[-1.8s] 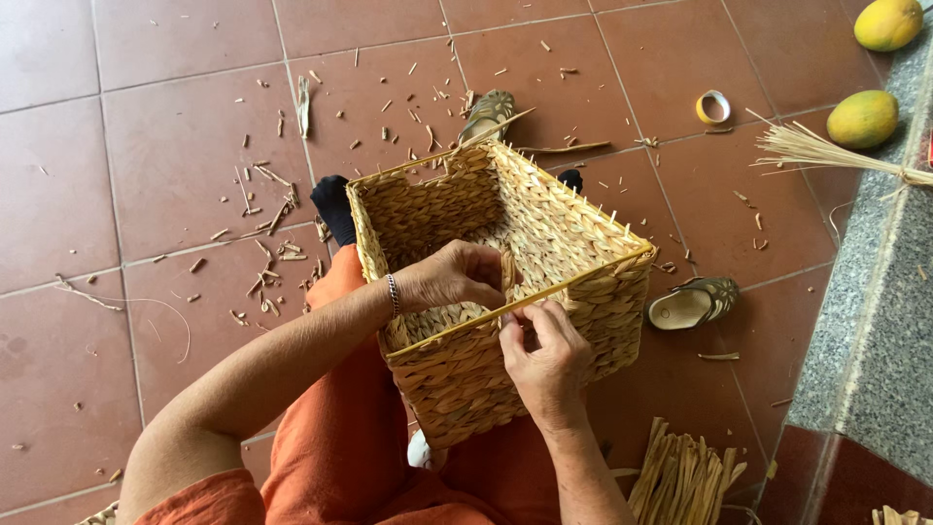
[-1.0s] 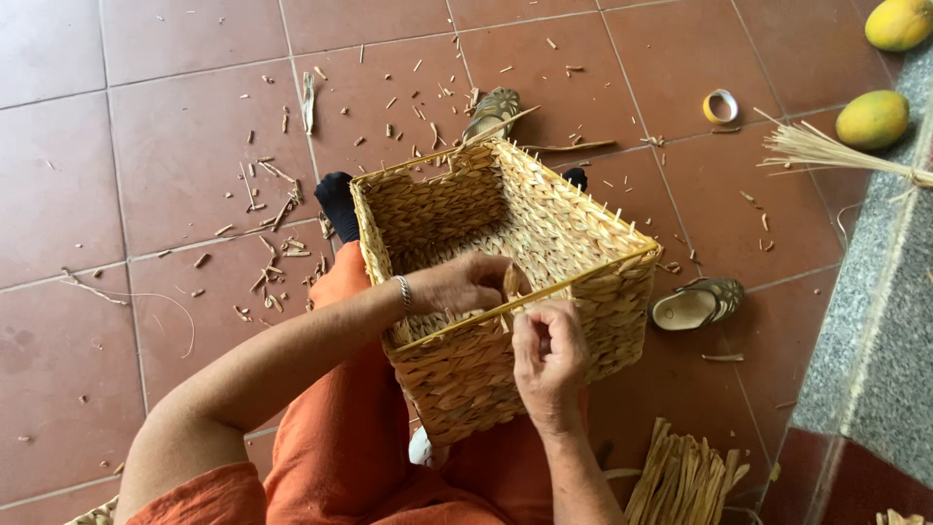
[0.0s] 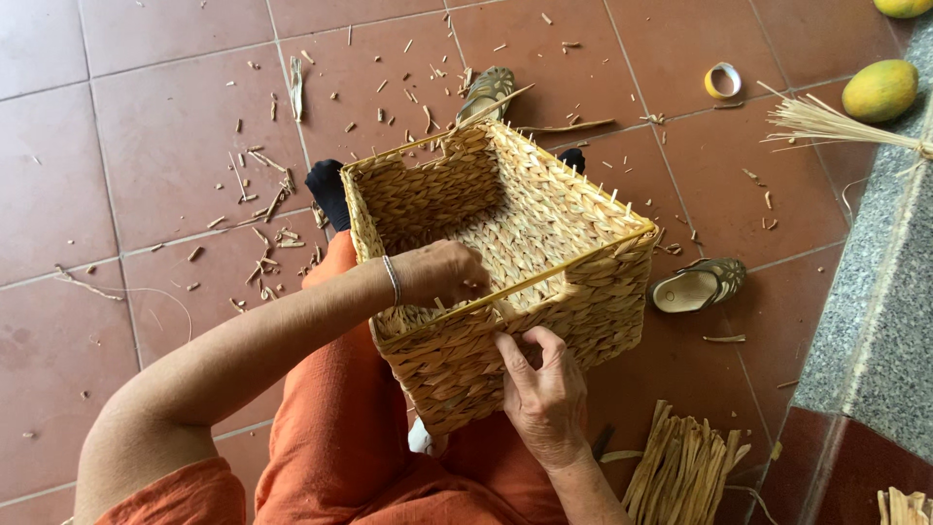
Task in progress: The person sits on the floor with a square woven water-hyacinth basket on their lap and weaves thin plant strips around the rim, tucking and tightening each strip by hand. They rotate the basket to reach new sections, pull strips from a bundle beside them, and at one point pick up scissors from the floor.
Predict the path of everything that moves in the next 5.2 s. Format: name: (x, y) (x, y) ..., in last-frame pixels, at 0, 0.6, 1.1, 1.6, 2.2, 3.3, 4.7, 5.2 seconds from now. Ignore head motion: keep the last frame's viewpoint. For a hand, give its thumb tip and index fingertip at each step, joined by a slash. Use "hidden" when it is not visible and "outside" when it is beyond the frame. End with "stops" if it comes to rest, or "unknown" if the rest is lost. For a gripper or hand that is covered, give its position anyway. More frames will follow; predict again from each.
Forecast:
short flat water-hyacinth strip: (501, 308) (496, 300) (496, 302) (498, 304) (502, 308) (494, 339) (506, 301) (491, 304)
left hand: (482, 296)/(478, 296) (484, 305)/(499, 296) (491, 315)/(503, 305) (486, 318)/(499, 306) (496, 312)/(518, 293) (472, 405)/(499, 368) (484, 301)/(517, 290) (479, 296)/(493, 291)
right hand: (517, 359)/(501, 331) (509, 362)/(497, 334) (506, 365)/(496, 336) (506, 364)/(499, 335) (502, 331)/(507, 336) (520, 332)/(502, 309) (481, 321)/(497, 302) (514, 357)/(523, 337)

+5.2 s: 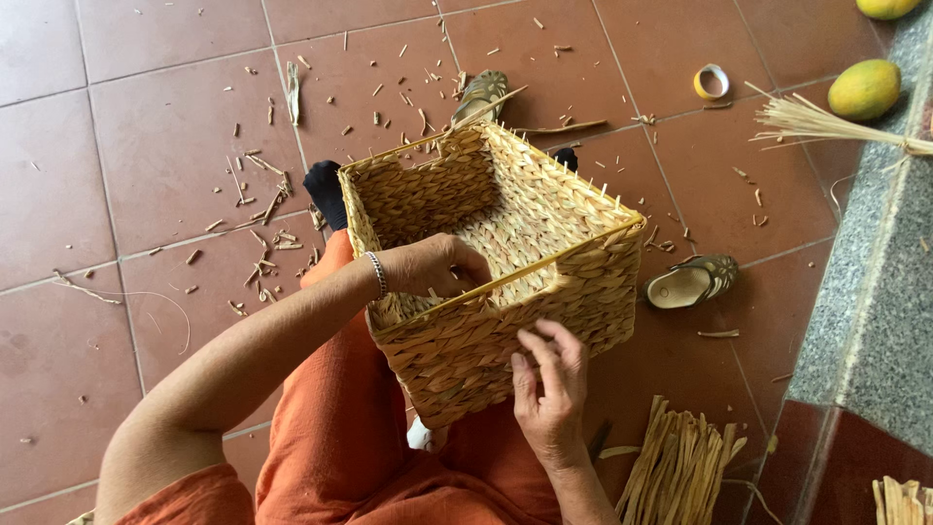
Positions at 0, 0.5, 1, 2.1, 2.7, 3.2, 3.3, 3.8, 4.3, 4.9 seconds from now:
short flat water-hyacinth strip: (488, 302) (487, 306) (488, 307) (493, 310) (484, 340) (492, 325) (490, 328) (488, 328) (483, 323) (482, 321)
left hand: (477, 294)/(490, 289) (472, 307)/(486, 298) (482, 303)/(490, 297) (487, 315)/(504, 307) (476, 318)/(498, 288) (483, 324)/(493, 311) (484, 328)/(492, 312) (479, 331)/(490, 296) (462, 332)/(462, 314) (463, 331)/(465, 312)
right hand: (512, 353)/(521, 333) (504, 352)/(494, 326) (502, 355)/(493, 326) (490, 335)/(504, 329) (487, 369)/(491, 371) (482, 353)/(483, 342) (484, 355)/(480, 347) (484, 357)/(483, 352) (490, 342)/(499, 336) (484, 336)/(494, 329)

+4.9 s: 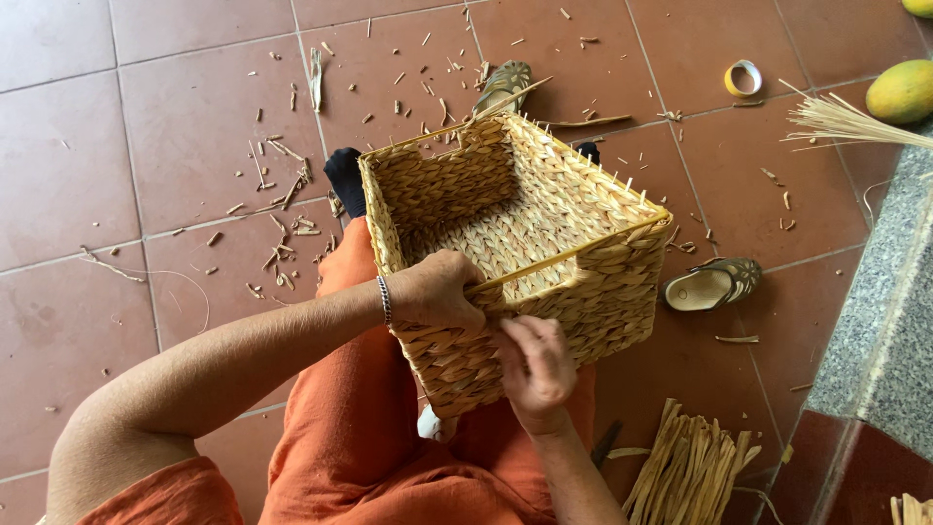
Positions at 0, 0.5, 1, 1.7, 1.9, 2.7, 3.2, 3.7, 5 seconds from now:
square woven water-hyacinth basket: (506, 265) (504, 265) (505, 264) (509, 266) (508, 266) (505, 265) (513, 264) (491, 246) (344, 220)
left hand: (476, 323)/(478, 305) (474, 322)/(482, 305) (475, 322)/(476, 307) (481, 311)/(474, 311) (465, 317)/(477, 317) (457, 329)/(480, 275) (395, 330)/(362, 271) (393, 289)/(375, 250) (287, 253)/(259, 227)
right hand: (496, 329)/(507, 322) (488, 329)/(492, 320) (491, 337)/(486, 315) (502, 336)/(515, 326) (574, 324)/(582, 325) (588, 356)/(595, 354) (605, 346)/(665, 326) (599, 312)/(623, 289) (430, 318)/(474, 299)

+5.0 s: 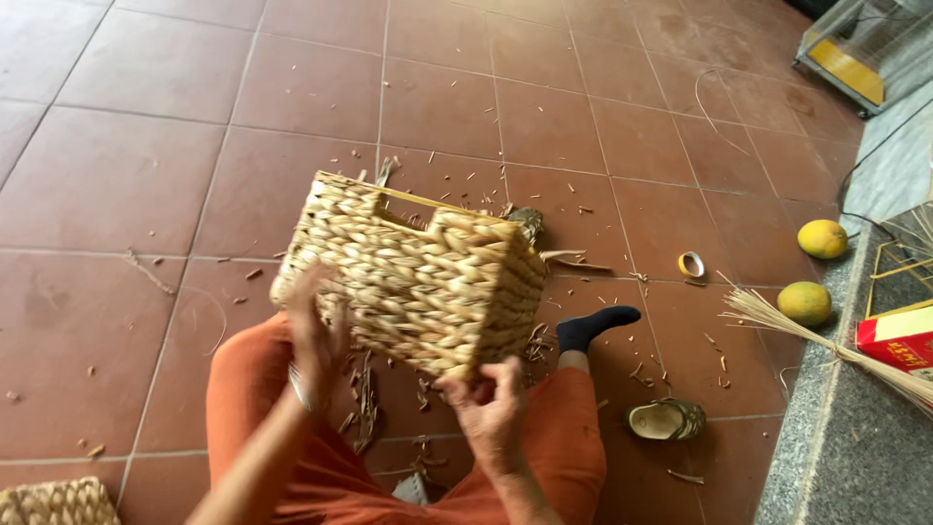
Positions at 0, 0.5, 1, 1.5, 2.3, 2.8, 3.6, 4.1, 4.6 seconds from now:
square woven water-hyacinth basket: (411, 274) (393, 252) (407, 235) (519, 284) (460, 336) (459, 383) (424, 314) (427, 289) (420, 307)
long tapered water-hyacinth strip: hidden hidden hidden hidden hidden hidden hidden (489, 494) (554, 485)
left hand: (345, 291)/(333, 263) (352, 270)/(335, 233) (264, 229)/(260, 203) (373, 289)/(387, 283) (369, 363)/(350, 310) (365, 402)/(345, 348) (323, 301)/(325, 281) (321, 269)/(322, 246) (321, 288)/(321, 274)
right hand: (441, 380)/(479, 373) (523, 356)/(533, 360) (513, 327)/(504, 315) (627, 360)/(649, 339) (384, 455)/(395, 430) (549, 430)/(556, 410) (541, 482)/(531, 472) outside/(502, 520) (526, 487)/(527, 486)

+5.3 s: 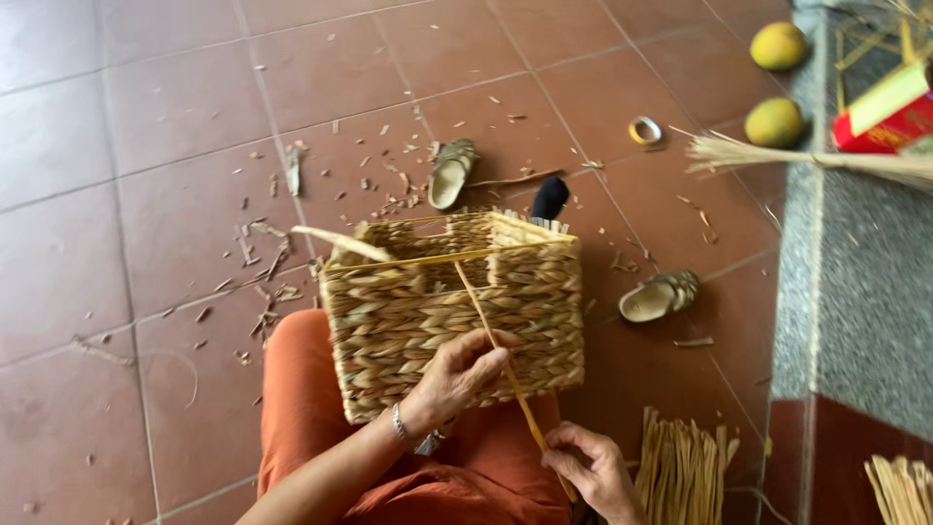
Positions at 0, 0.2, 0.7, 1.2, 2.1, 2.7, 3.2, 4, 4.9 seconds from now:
square woven water-hyacinth basket: (453, 314) (453, 314) (453, 314) (470, 330) (459, 339) (458, 338) (461, 336) stops
long tapered water-hyacinth strip: (512, 376) (511, 375) (541, 368) (557, 389) (532, 374) (508, 368) (517, 364) hidden hidden
left hand: (502, 354)/(515, 346) (497, 354)/(506, 355) (465, 350)/(469, 329) (389, 368)/(381, 328) (505, 355)/(499, 351) (494, 356)/(498, 357) (492, 330)/(506, 354) (527, 364)/(539, 361) (530, 371)/(541, 367)
right hand: (549, 455)/(547, 451) (565, 435)/(567, 417) (539, 346)/(538, 339) (560, 370)/(557, 362) (533, 389)/(531, 368) (516, 388)/(513, 362) (528, 378)/(522, 359) (547, 376)/(547, 371) (550, 376)/(556, 382)

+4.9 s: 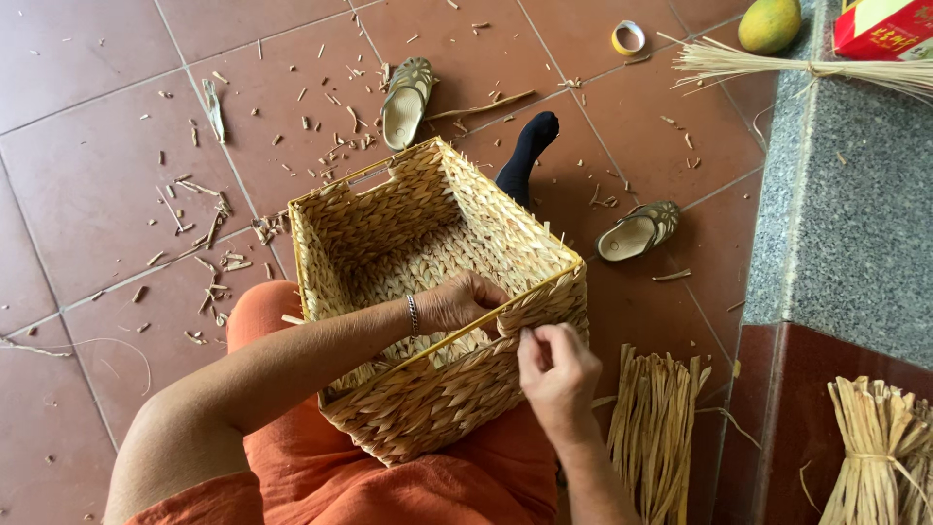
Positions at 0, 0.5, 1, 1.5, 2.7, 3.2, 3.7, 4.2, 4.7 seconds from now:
long tapered water-hyacinth strip: hidden hidden hidden hidden (529, 343) (501, 333) (540, 352) (608, 432) (514, 362)
left hand: (508, 325)/(519, 318) (511, 327)/(523, 321) (510, 328)/(523, 322) (510, 329)/(521, 323) (478, 315)/(500, 292) (478, 340)/(492, 340) (475, 338)/(489, 340) (474, 350)/(485, 345) (483, 342)/(485, 322)
right hand: (529, 329)/(535, 335) (534, 340)/(527, 329) (525, 333)/(529, 331) (527, 339)/(526, 336) (534, 353)/(535, 339) (526, 347)/(524, 330) (549, 370)/(551, 353) (633, 476)/(621, 473) (521, 369)/(521, 377)

